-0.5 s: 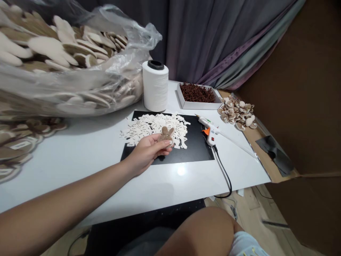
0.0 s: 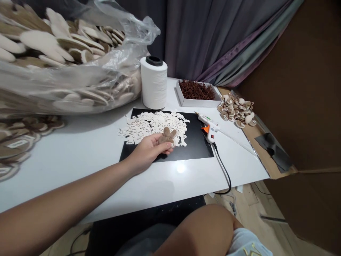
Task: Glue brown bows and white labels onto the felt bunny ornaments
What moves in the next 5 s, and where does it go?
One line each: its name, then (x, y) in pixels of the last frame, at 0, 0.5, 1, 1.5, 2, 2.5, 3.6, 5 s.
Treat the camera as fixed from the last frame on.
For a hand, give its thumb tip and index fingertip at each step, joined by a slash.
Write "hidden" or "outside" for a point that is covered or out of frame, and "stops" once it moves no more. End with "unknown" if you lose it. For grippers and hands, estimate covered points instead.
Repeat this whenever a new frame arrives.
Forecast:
brown felt bunny ornament: (168, 137) (164, 140) (162, 138) (160, 142) (160, 141) (161, 149) (165, 147) (165, 148)
brown ribbon bow: hidden hidden hidden hidden (190, 84) (181, 126) (167, 145) (167, 146)
left hand: (173, 143)/(173, 143) (172, 145)/(168, 145) (167, 141)/(168, 144) (169, 146)/(166, 149) (169, 147)/(166, 149) (169, 156)/(157, 128) (161, 149)/(162, 154) (158, 149)/(164, 153)

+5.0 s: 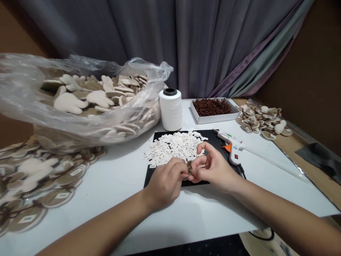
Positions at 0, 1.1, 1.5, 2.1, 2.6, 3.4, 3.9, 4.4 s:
brown felt bunny ornament: (188, 171) (188, 168) (188, 169) (184, 173) (182, 177) (183, 177) (185, 176) (185, 174)
brown ribbon bow: (190, 169) (191, 170) (191, 170) (189, 166) (185, 169) (186, 166) (186, 167) (184, 160)
left hand: (181, 172)/(188, 176) (185, 177)/(190, 175) (185, 174)/(187, 174) (187, 164)/(188, 166) (185, 163)/(181, 167) (187, 165)/(171, 158) (188, 167)/(173, 161) (183, 160)/(170, 156)
right hand: (192, 173)/(199, 155) (195, 178)/(199, 156) (196, 177)/(201, 155) (194, 163)/(196, 154) (186, 175)/(191, 169) (185, 167)/(188, 171) (185, 169)/(190, 171) (189, 168)/(187, 158)

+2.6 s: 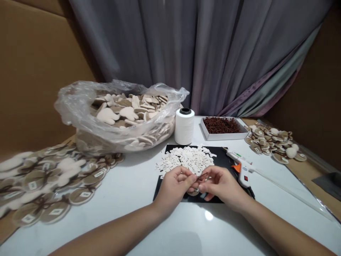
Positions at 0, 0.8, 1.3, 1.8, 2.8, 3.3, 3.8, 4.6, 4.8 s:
brown ribbon bow: (197, 181) (198, 177) (198, 179) (196, 172) (198, 180) (198, 174) (214, 159) (207, 190) (206, 190)
left hand: (198, 175)/(193, 178) (199, 177)/(185, 168) (200, 179)/(186, 172) (195, 172)/(183, 167) (201, 180)/(187, 167) (198, 175)/(185, 164) (205, 195)/(192, 180) (205, 199)/(195, 199) (205, 202)/(196, 200)
right hand: (198, 187)/(202, 181) (197, 179)/(199, 183) (198, 180)/(201, 183) (201, 179)/(199, 171) (201, 182)/(200, 181) (219, 153)/(218, 166) (214, 160)/(212, 162) (209, 189)/(213, 193) (207, 191)/(210, 192)

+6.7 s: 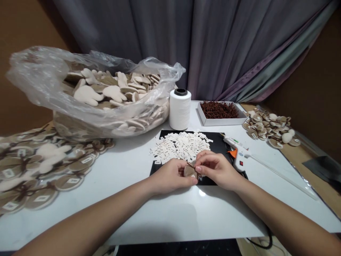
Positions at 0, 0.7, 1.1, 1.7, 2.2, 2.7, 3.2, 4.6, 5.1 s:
brown felt bunny ornament: (191, 171) (195, 170) (194, 170) (199, 167) (199, 170) (199, 160) (200, 158) hidden hidden
brown ribbon bow: (195, 169) (197, 170) (195, 168) (199, 160) (199, 164) (197, 158) (199, 156) hidden hidden
left hand: (198, 181)/(187, 181) (199, 181)/(193, 179) (200, 183)/(195, 176) (194, 167)/(191, 177) (199, 171)/(194, 177) (196, 165)/(193, 171) (198, 167)/(193, 170) (170, 146)/(172, 145) (133, 113)/(139, 112)
right hand: (196, 169)/(196, 170) (203, 159)/(199, 159) (198, 159)/(199, 171) (197, 158)/(201, 165) (203, 156)/(199, 168) (207, 146)/(202, 152) (204, 148)/(203, 154) (203, 144)/(207, 144) (246, 167)/(236, 156)

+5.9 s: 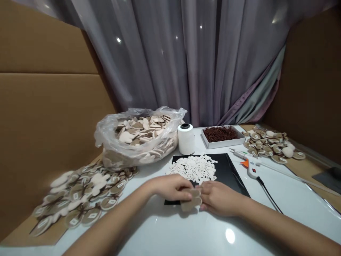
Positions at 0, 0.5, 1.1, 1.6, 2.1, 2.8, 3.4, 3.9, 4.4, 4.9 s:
brown and cream felt bunny: (192, 199) (198, 190) (193, 195) (182, 175) (194, 196) (194, 190) (192, 191) stops
left hand: (191, 196)/(194, 196) (196, 195)/(201, 190) (188, 197)/(190, 193) (179, 178)/(178, 174) (197, 202)/(195, 194) (194, 197)/(189, 190) unknown
right hand: (200, 208)/(192, 197) (203, 192)/(196, 188) (207, 192)/(202, 186) (192, 205)/(184, 190) (201, 195)/(196, 195) stops

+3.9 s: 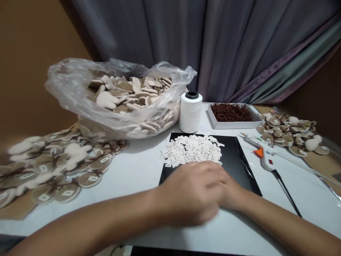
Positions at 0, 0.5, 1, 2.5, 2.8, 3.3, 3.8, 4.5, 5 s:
left hand: (208, 201)/(216, 197) (196, 185)/(197, 181) (193, 183)/(191, 177) (191, 182)/(188, 180) (188, 183)/(187, 178) (192, 188)/(192, 176) (187, 179)/(193, 177) (191, 177)/(193, 177) (190, 175)/(190, 178)

